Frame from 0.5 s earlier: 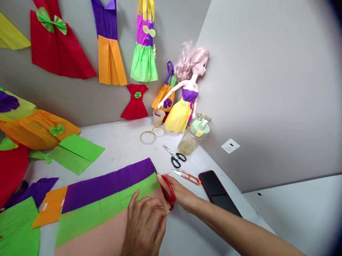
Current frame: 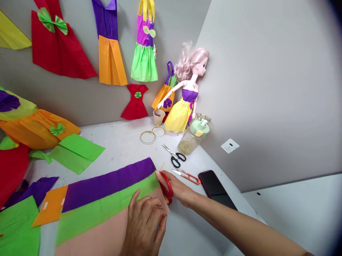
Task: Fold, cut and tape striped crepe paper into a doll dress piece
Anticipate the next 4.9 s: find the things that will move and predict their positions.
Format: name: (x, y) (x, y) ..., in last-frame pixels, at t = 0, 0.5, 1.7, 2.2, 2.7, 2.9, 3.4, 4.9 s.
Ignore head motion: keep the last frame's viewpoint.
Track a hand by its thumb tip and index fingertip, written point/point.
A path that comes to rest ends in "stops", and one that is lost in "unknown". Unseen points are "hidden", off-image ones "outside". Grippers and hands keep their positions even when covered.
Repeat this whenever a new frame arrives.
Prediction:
striped purple, green and peach crepe sheet: (110, 208) (110, 209) (110, 209) (111, 209) (110, 210) (111, 212) (116, 213) (116, 213)
large red-handled scissors: (164, 183) (163, 182) (163, 181) (163, 180) (183, 188) (191, 205) (202, 226) (191, 195)
thin peach and green paper offcut: hidden hidden hidden hidden (160, 171) (160, 171) (160, 171) (177, 224)
left hand: (159, 213)/(164, 219) (160, 214)/(165, 220) (160, 214)/(165, 220) (160, 214)/(165, 220) (158, 214)/(163, 219) (156, 210)/(161, 212) (163, 176)/(155, 167) (185, 235)/(186, 235)
right hand: (154, 170)/(160, 185) (153, 169)/(160, 183) (154, 167)/(161, 187) (152, 169)/(161, 182) (184, 177)/(175, 186) (194, 200)/(182, 200) (211, 224)/(196, 223) (189, 233)/(180, 205)

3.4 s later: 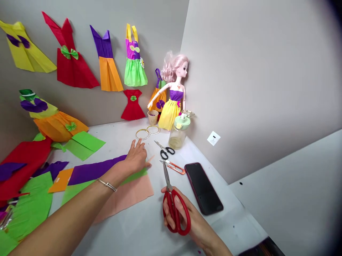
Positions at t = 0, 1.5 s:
large red-handled scissors: (173, 202) (175, 183)
thin peach and green paper offcut: (150, 161) (144, 191)
left hand: (150, 164)/(145, 158) (146, 195)/(150, 199)
right hand: (174, 195)/(163, 195) (156, 200)/(155, 183)

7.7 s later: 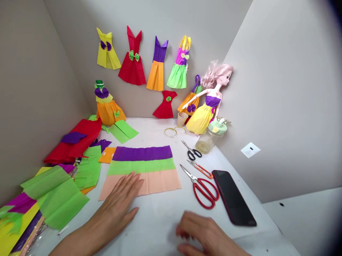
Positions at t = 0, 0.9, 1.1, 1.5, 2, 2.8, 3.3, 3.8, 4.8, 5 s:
striped purple, green and peach crepe sheet: (143, 167) (142, 161) (143, 160) (144, 165) (147, 168) (142, 174) (139, 200) (147, 210) (146, 193) (146, 192)
left hand: (132, 203)/(143, 182) (133, 192)/(140, 179) (131, 186)/(141, 177) (138, 189)/(148, 186) (102, 191)/(121, 177) (105, 189)/(114, 187) unknown

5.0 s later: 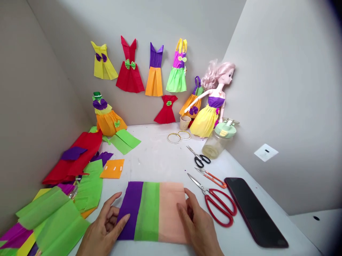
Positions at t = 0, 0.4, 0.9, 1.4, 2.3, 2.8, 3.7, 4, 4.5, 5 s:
striped purple, green and peach crepe sheet: (152, 211) (151, 211) (151, 211) (152, 209) (153, 212) (153, 212) (150, 208) (150, 208) (150, 202) (150, 204)
left hand: (125, 212)/(119, 194) (121, 220)/(117, 200) (121, 222)/(118, 201) outside/(154, 232) (125, 225)/(129, 198) (143, 195)/(146, 179) (143, 184)/(140, 182) (146, 183)/(143, 184) (146, 180)/(141, 181) (144, 179)/(144, 171)
right hand: (181, 204)/(183, 193) (183, 203)/(184, 188) (183, 201)/(186, 185) outside/(154, 252) (191, 237)/(185, 223) (169, 196)/(165, 187) (155, 188)/(158, 188) (154, 186)/(159, 188) (156, 181)/(155, 179) (156, 178)/(154, 175)

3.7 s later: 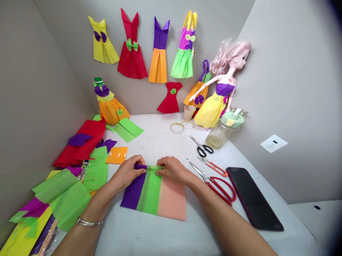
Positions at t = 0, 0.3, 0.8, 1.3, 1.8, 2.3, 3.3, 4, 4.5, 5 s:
striped purple, green and peach crepe sheet: (153, 191) (153, 191) (153, 186) (153, 187) (153, 186) (154, 184) (150, 167) (153, 196) (156, 196) (155, 191)
left hand: (147, 170)/(144, 168) (149, 168)/(146, 170) (149, 166)/(144, 167) (148, 165)/(147, 158) (148, 165)/(147, 156) (148, 168)/(148, 161) (91, 171)/(104, 160) (106, 215)/(120, 202) (109, 199)/(122, 192) (145, 147)/(147, 143)
right hand: (158, 173)/(161, 174) (157, 172)/(161, 174) (159, 167)/(158, 166) (159, 165)/(157, 162) (159, 164)/(157, 163) (161, 161)/(158, 161) (199, 177)/(196, 179) (201, 219)/(189, 221) (199, 223)/(192, 223) outside/(141, 251)

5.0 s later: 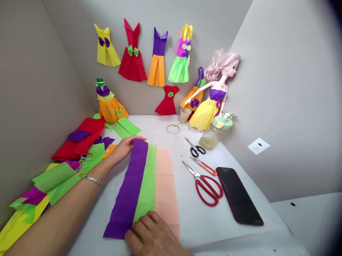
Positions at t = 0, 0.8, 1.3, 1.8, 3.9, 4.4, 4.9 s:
striped purple, green and peach crepe sheet: (148, 186) (145, 177) (146, 172) stops
red crepe paper sheet: (80, 142) (80, 142) (80, 142) (85, 128) (125, 137) (135, 152) (150, 173)
small purple crepe paper piece: (79, 135) (79, 135) (79, 135) (79, 135) hidden (122, 135) (89, 121)
orange paper piece with tape bits: (109, 151) (109, 151) (109, 151) (109, 151) (109, 151) (109, 151) (116, 147)
left hand: (141, 144)/(143, 141) (147, 141)/(145, 136) (128, 147)/(126, 139) (79, 141)/(79, 140) unknown
right hand: (123, 247)/(131, 239) (182, 203)/(179, 190) (195, 186)/(195, 176) (174, 172)/(171, 165) (146, 124)/(148, 131) unknown

